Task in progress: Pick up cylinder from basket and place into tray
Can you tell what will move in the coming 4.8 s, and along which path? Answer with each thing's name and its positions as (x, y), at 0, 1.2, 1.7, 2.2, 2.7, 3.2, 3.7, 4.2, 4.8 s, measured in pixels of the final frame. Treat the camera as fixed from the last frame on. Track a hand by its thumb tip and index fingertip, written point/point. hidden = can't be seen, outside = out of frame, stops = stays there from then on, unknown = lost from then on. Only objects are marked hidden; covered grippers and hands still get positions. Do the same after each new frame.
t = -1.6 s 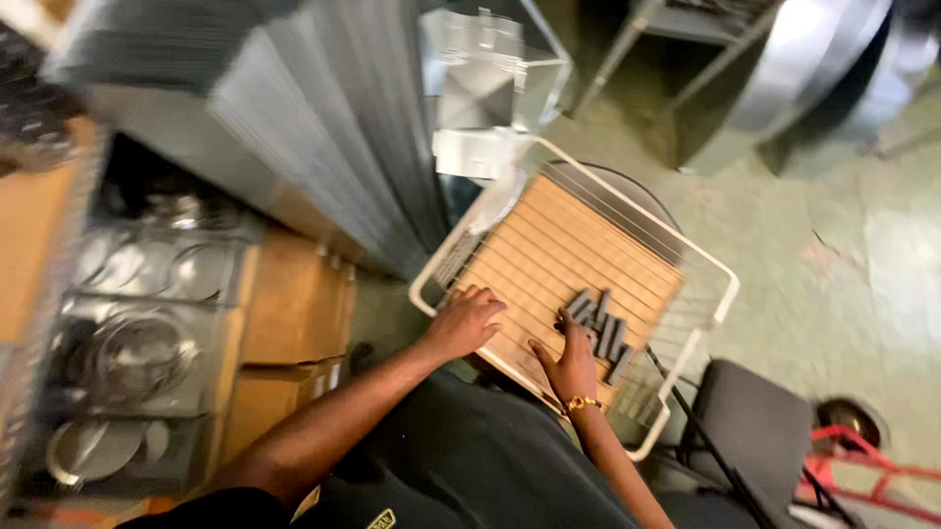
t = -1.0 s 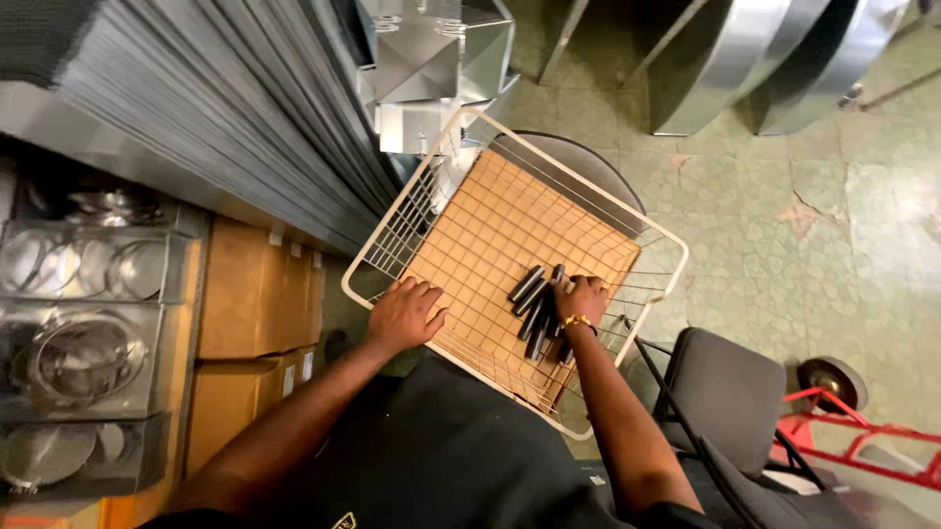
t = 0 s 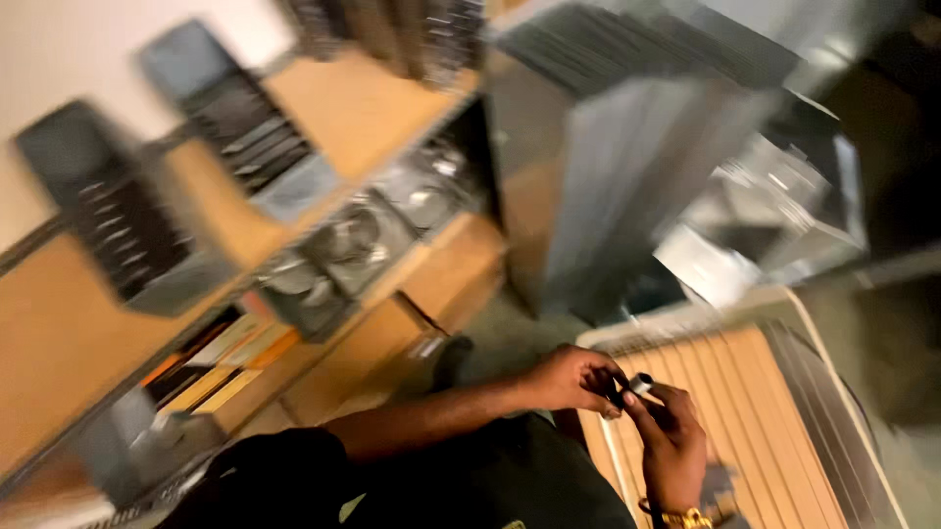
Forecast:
dark metal pipe cylinder: hidden hidden hidden hidden hidden hidden hidden (660, 439) (317, 246)
left hand: (615, 419)/(624, 392) (239, 136)/(248, 132) (504, 271)/(515, 260) (637, 443)/(655, 417) (641, 435)/(651, 413) (639, 436)/(648, 409) (637, 437)/(647, 411) (622, 444)/(654, 393) (325, 261)/(321, 236)
right hand: (630, 401)/(641, 391) (487, 277)/(492, 258) (577, 362)/(584, 348) (656, 520)/(670, 519) (711, 525)/(728, 495) (722, 522)/(750, 501) (723, 522)/(751, 509) (651, 446)/(700, 438) (429, 313)/(444, 264)

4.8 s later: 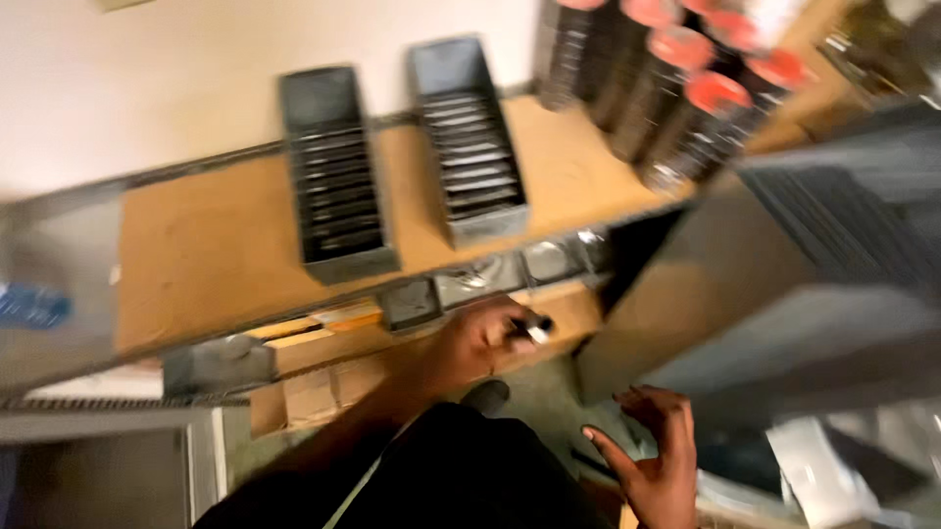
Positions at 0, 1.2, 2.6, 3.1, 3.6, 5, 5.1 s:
dark metal pipe cylinder: (526, 328) (359, 217) hidden hidden hidden hidden hidden
dark metal pipe cylinder: hidden hidden hidden hidden outside (332, 205) (326, 186)
left hand: (529, 347)/(533, 319) (349, 250)/(346, 230) outside outside outside (337, 233)/(341, 208) (320, 210)/(315, 189)
right hand: (589, 436)/(629, 399) (564, 329)/(582, 303) outside outside outside (596, 463)/(660, 432) (602, 457)/(666, 430)

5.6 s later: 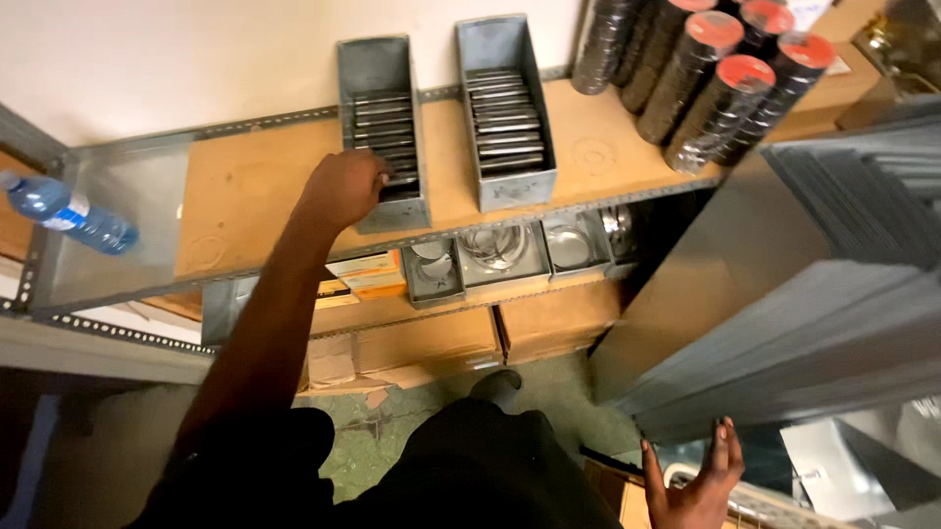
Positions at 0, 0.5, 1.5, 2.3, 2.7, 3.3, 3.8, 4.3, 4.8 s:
dark metal pipe cylinder: hidden hidden outside (660, 449) (380, 139) (378, 153) hidden hidden hidden
left hand: (384, 177)/(377, 188) (680, 512)/(683, 509) outside (643, 458)/(656, 441) (385, 165)/(380, 139) (364, 166)/(366, 176) (469, 193)/(493, 174) outside outside
right hand: (645, 447)/(724, 430) outside outside (618, 506)/(720, 494) (557, 380)/(633, 322) (526, 285)/(569, 203) (570, 335)/(645, 275) outside outside

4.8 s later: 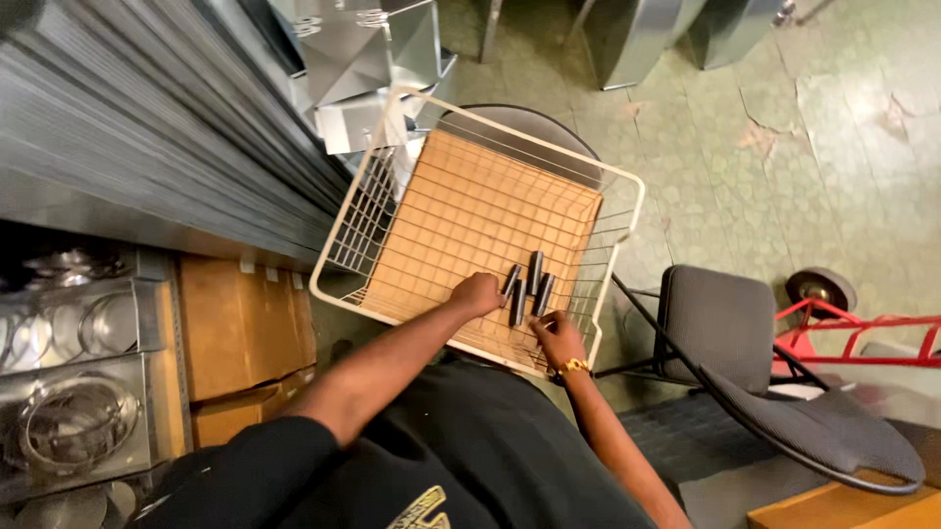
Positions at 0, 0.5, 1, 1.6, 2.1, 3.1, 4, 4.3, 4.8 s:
dark metal pipe cylinder: (510, 279) (508, 277) (456, 278) (191, 376) outside hidden hidden hidden hidden
dark metal pipe cylinder: (518, 303) (518, 303) hidden hidden hidden hidden (511, 300) (521, 282) (492, 304)
left hand: (506, 303)/(492, 303) (513, 292)/(496, 288) (463, 284)/(457, 292) (232, 373)/(206, 360) outside outside (511, 329)/(515, 268) (507, 323)/(527, 270) (495, 346)/(481, 263)
right hand: (525, 320)/(540, 323) (509, 330)/(524, 338) (490, 292)/(492, 305) (244, 324)/(258, 332) outside (182, 337)/(177, 321) (553, 322)/(545, 309) (585, 329)/(577, 318) (498, 300)/(482, 304)

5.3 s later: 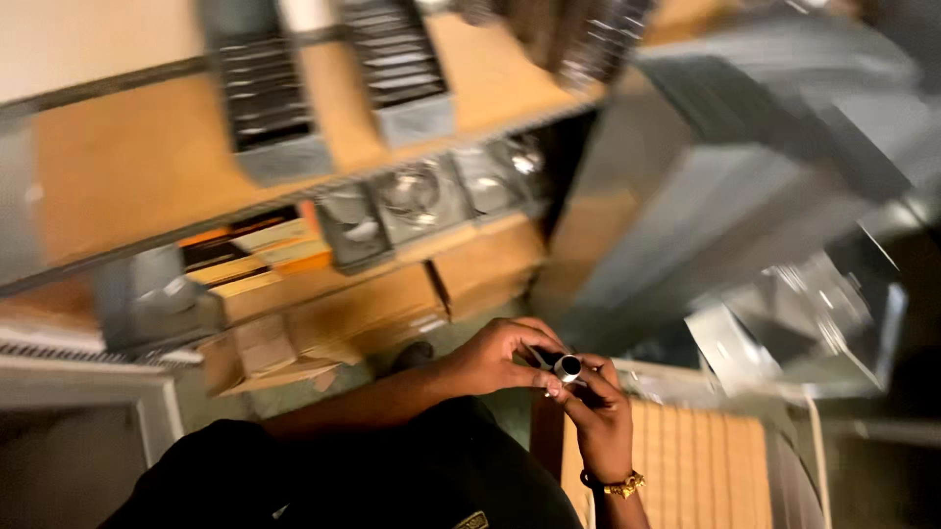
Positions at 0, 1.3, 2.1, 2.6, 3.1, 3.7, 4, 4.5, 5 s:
dark metal pipe cylinder: (553, 363) (275, 82) hidden hidden hidden hidden hidden hidden hidden
dark metal pipe cylinder: outside outside outside outside outside outside (573, 467) (334, 143) (305, 92)
left hand: (558, 385)/(567, 361) (265, 100)/(289, 73) outside outside outside outside outside/(587, 472) (324, 158)/(311, 123) (282, 91)/(279, 103)
right hand: (553, 388)/(556, 367) (447, 264)/(454, 250) outside outside outside outside (549, 488)/(555, 471) (459, 341)/(481, 296) (476, 305)/(496, 273)

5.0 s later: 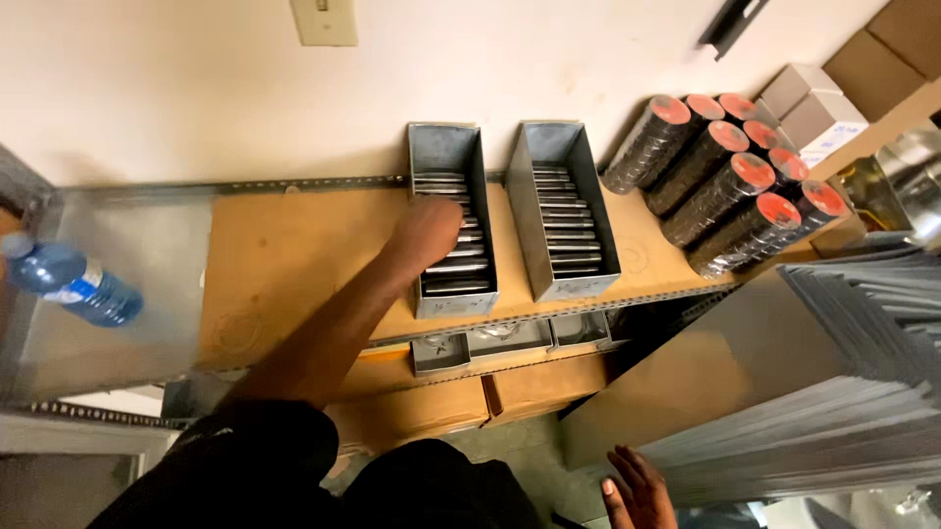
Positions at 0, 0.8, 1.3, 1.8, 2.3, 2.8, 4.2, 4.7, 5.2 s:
dark metal pipe cylinder: outside outside outside outside outside (607, 521) (473, 253) hidden hidden
left hand: (449, 227)/(443, 236) outside outside outside outside outside/(613, 519) (487, 256)/(485, 243) outside outside
right hand: (605, 488)/(627, 455) outside outside outside outside outside/(618, 524) (659, 492)/(635, 468) unknown

